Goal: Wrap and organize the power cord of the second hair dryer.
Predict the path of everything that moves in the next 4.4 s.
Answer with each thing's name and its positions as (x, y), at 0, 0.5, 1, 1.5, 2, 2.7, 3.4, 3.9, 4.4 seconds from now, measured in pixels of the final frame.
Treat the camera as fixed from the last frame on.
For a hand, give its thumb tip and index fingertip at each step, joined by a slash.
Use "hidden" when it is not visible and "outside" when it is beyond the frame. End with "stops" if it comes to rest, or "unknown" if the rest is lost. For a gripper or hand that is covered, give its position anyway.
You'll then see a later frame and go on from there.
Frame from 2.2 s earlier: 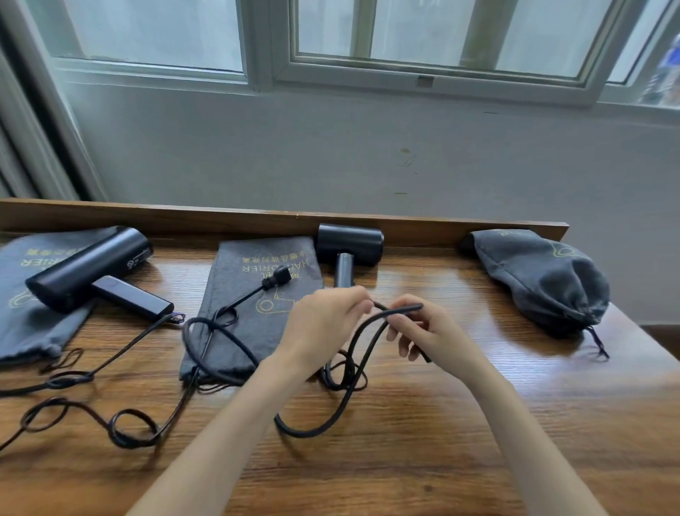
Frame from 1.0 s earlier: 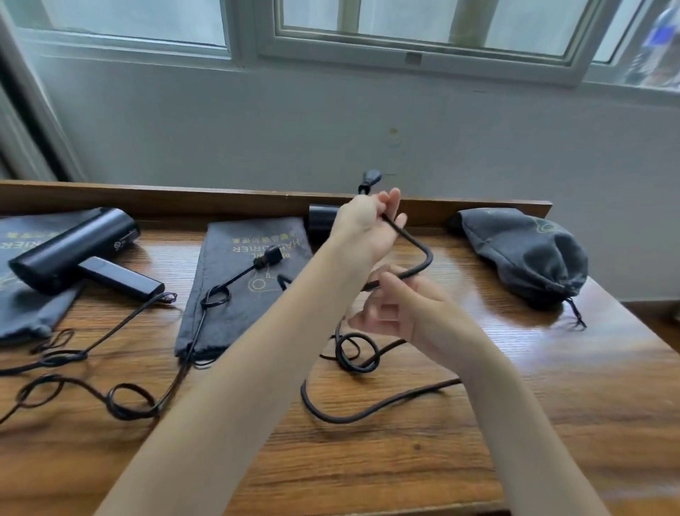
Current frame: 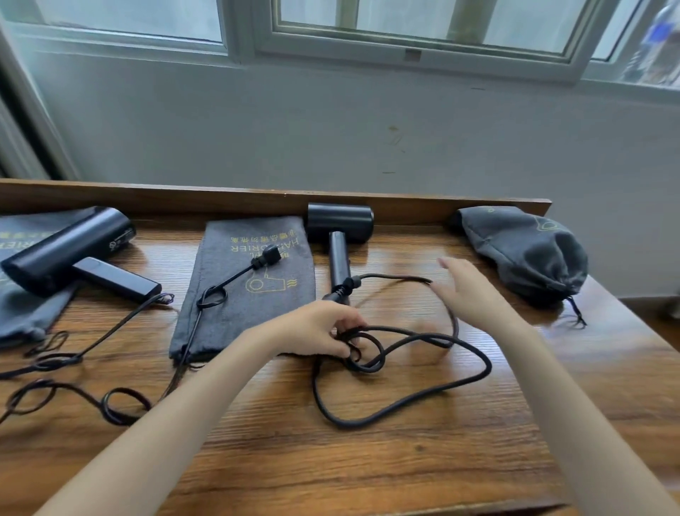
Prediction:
black hair dryer power cord: (393, 346) (388, 342) (373, 281) (368, 292) (373, 289) (376, 299) (374, 322) (382, 330) (364, 326)
left hand: (351, 350)/(371, 324) (372, 318)/(374, 320) (285, 275)/(298, 277) (320, 292)/(325, 298) (346, 274)/(353, 285) (379, 307)/(375, 297) (286, 279)/(279, 255) (362, 300)/(360, 305) (297, 280)/(317, 254)
right hand: (430, 282)/(436, 256) (415, 247)/(418, 289) (447, 276)/(455, 289) (380, 262)/(374, 268) (359, 287)/(363, 301) (367, 288)/(364, 293) (391, 293)/(390, 309) (384, 311)/(374, 328) (382, 325)/(414, 326)

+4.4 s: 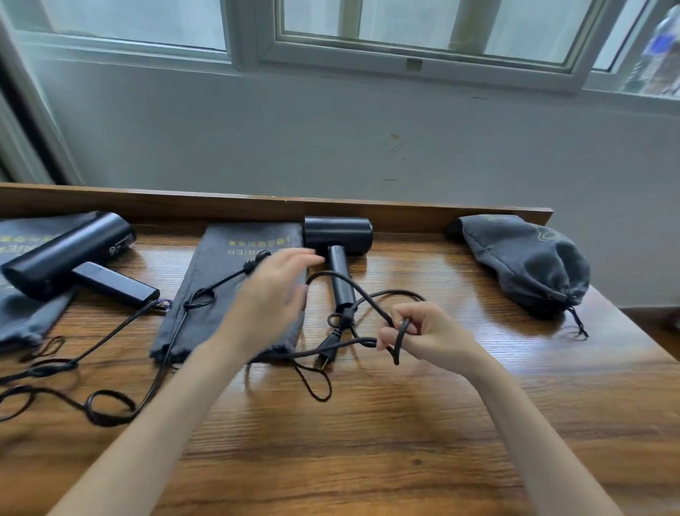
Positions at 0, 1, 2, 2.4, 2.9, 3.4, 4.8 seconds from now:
black hair dryer power cord: (361, 335) (354, 345) (327, 304) (335, 345) (330, 350) (333, 348) (341, 357)
left hand: (294, 287)/(315, 262) (371, 315)/(364, 322) (298, 276)/(314, 253) (371, 303)/(357, 317) (349, 304)/(367, 293) (345, 349)/(373, 329) (366, 308)/(358, 307)
right hand: (379, 334)/(412, 336) (381, 324)/(414, 332) (381, 308)/(395, 306) (374, 307)/(381, 264) (388, 287)/(382, 281) (355, 323)/(341, 310) (381, 307)/(381, 309)

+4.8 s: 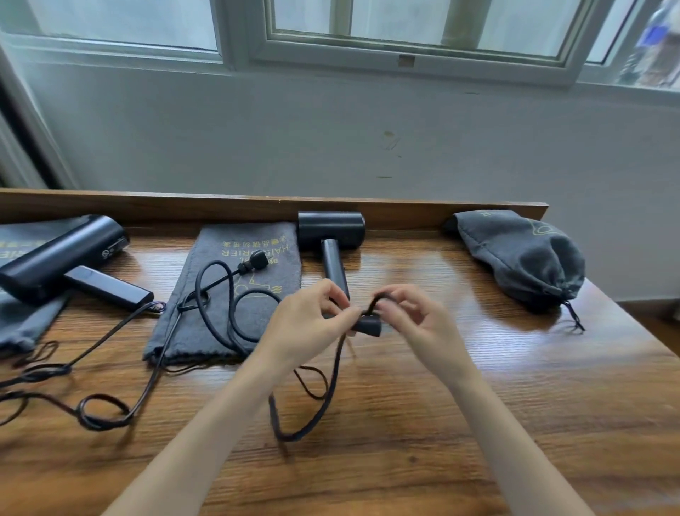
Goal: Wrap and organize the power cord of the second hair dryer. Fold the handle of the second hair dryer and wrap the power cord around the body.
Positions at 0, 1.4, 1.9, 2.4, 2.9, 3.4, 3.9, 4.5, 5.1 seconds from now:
black folding hair dryer: (330, 235) (330, 235) (330, 235) (330, 235) (341, 230) (315, 218) (262, 219) (257, 231) (249, 294)
black hair dryer power cord: (335, 356) (364, 363) (400, 322) (392, 291) (490, 277) (468, 307) (440, 312) (421, 301) (421, 301)
left hand: (359, 307)/(351, 306) (298, 351)/(298, 347) (368, 284)/(393, 289) (378, 265)/(378, 240) (332, 250)/(315, 216) (311, 239)/(284, 202) (257, 250)/(222, 201) (271, 263)/(219, 214) (257, 283)/(253, 265)
right hand: (375, 306)/(374, 307) (472, 313)/(478, 325) (375, 318)/(382, 241) (406, 282)/(389, 264) (512, 235)/(511, 219) (467, 281)/(460, 256) (445, 301)/(431, 279) (301, 300)/(314, 282) (307, 329)/(323, 305)

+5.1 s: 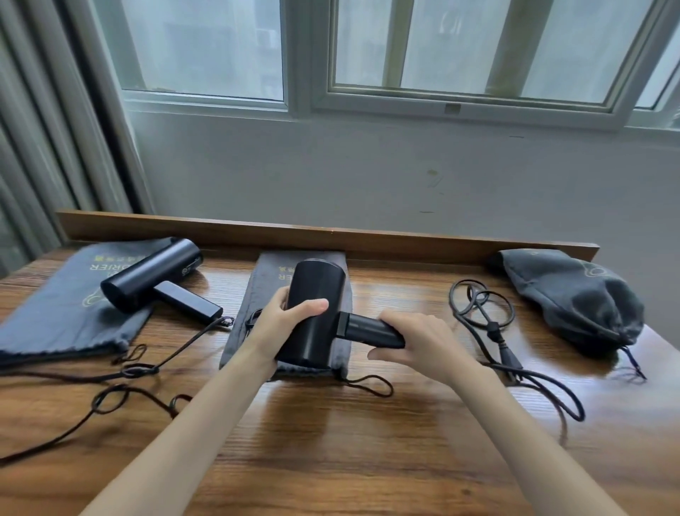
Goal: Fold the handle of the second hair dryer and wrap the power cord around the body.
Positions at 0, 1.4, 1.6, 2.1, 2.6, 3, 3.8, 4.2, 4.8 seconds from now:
black folding hair dryer: (318, 315) (333, 314) (339, 307) (367, 298) (346, 295) (349, 298) (375, 332) (371, 353) (340, 296)
black hair dryer power cord: (494, 340) (494, 340) (494, 340) (494, 340) (480, 316) (449, 298) (472, 298) (467, 318) (451, 312)
left hand: (328, 305)/(317, 289) (342, 299)/(338, 288) (345, 289)/(335, 285) (328, 319)/(337, 258) (354, 329)/(333, 280) (359, 290)/(347, 284) (358, 325)/(382, 327) (385, 355)/(386, 333) (339, 282)/(352, 291)
right hand: (363, 352)/(377, 331) (387, 307)/(389, 342) (382, 295)/(372, 335) (393, 298)/(390, 319) (478, 286)/(446, 302) (412, 323)/(404, 334) (403, 340)/(417, 343) (434, 303)/(432, 309) (380, 334)/(382, 360)

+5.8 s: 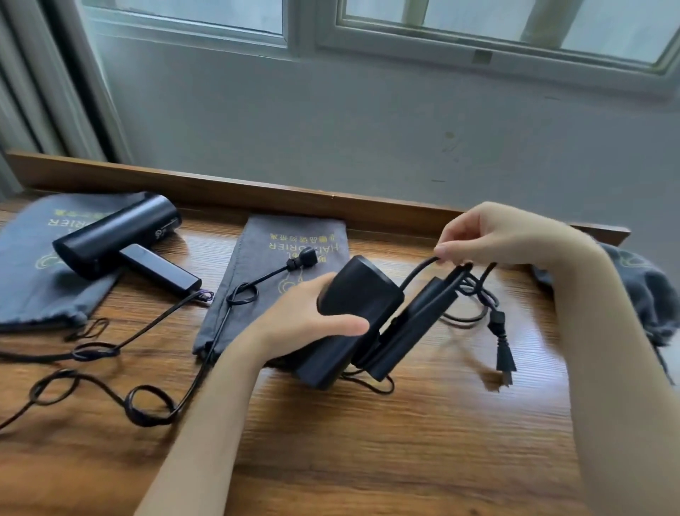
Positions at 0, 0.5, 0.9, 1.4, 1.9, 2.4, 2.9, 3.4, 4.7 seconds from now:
black folding hair dryer: (358, 321) (318, 261) (343, 276) (378, 335) (319, 270) (304, 262) (370, 331) (368, 355) (336, 277)
black hair dryer power cord: (467, 289) (437, 345) (448, 348) (475, 301) (437, 278) (383, 307) (390, 340) (407, 329) (364, 307)
left hand: (367, 324)/(368, 288) (312, 245)/(334, 247) (328, 267)/(365, 264) (398, 342)/(391, 298) (326, 255)/(321, 258) (277, 240)/(318, 230) (361, 331)/(384, 325) (386, 354)/(391, 324) (306, 255)/(356, 251)
right hand: (428, 249)/(439, 265) (369, 304)/(374, 338) (392, 313)/(407, 336) (443, 268)/(452, 285) (400, 265)/(397, 281) (380, 321)/(383, 354) (433, 318)/(429, 316) (432, 289)/(424, 294) (402, 288)/(413, 319)

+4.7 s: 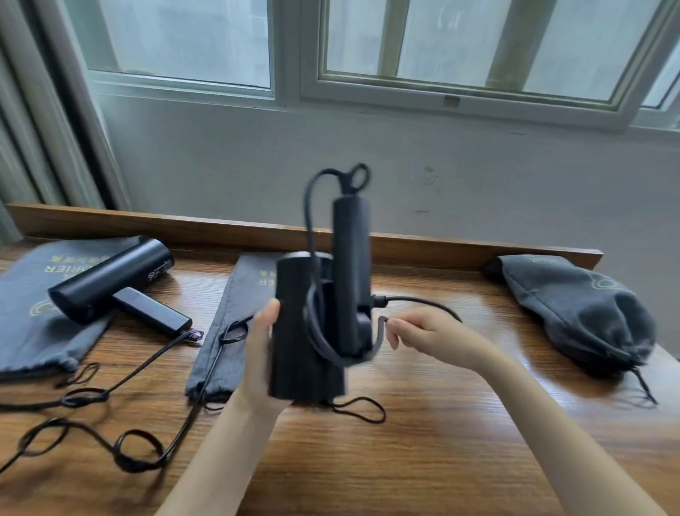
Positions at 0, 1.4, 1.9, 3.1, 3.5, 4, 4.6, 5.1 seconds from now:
black folding hair dryer: (318, 314) (324, 322) (314, 306) (351, 359) (330, 319) (331, 321) (344, 321) (370, 312)
black hair dryer power cord: (351, 340) (358, 306) (337, 306) (394, 359) (360, 304) (363, 299) (379, 302) (404, 300)
left hand: (289, 294)/(336, 288) (315, 298)/(338, 306) (292, 286)/(330, 280) (375, 337)/(357, 328) (329, 305)/(326, 298) (328, 309)/(325, 296) (344, 310)/(334, 296) (264, 388)/(273, 369)
right hand: (383, 321)/(394, 350) (373, 310)/(349, 306) (375, 332)/(390, 356) (406, 319)/(387, 310) (371, 280)/(347, 280) (394, 305)/(374, 301) (343, 359)/(395, 308) (392, 333)/(406, 303)

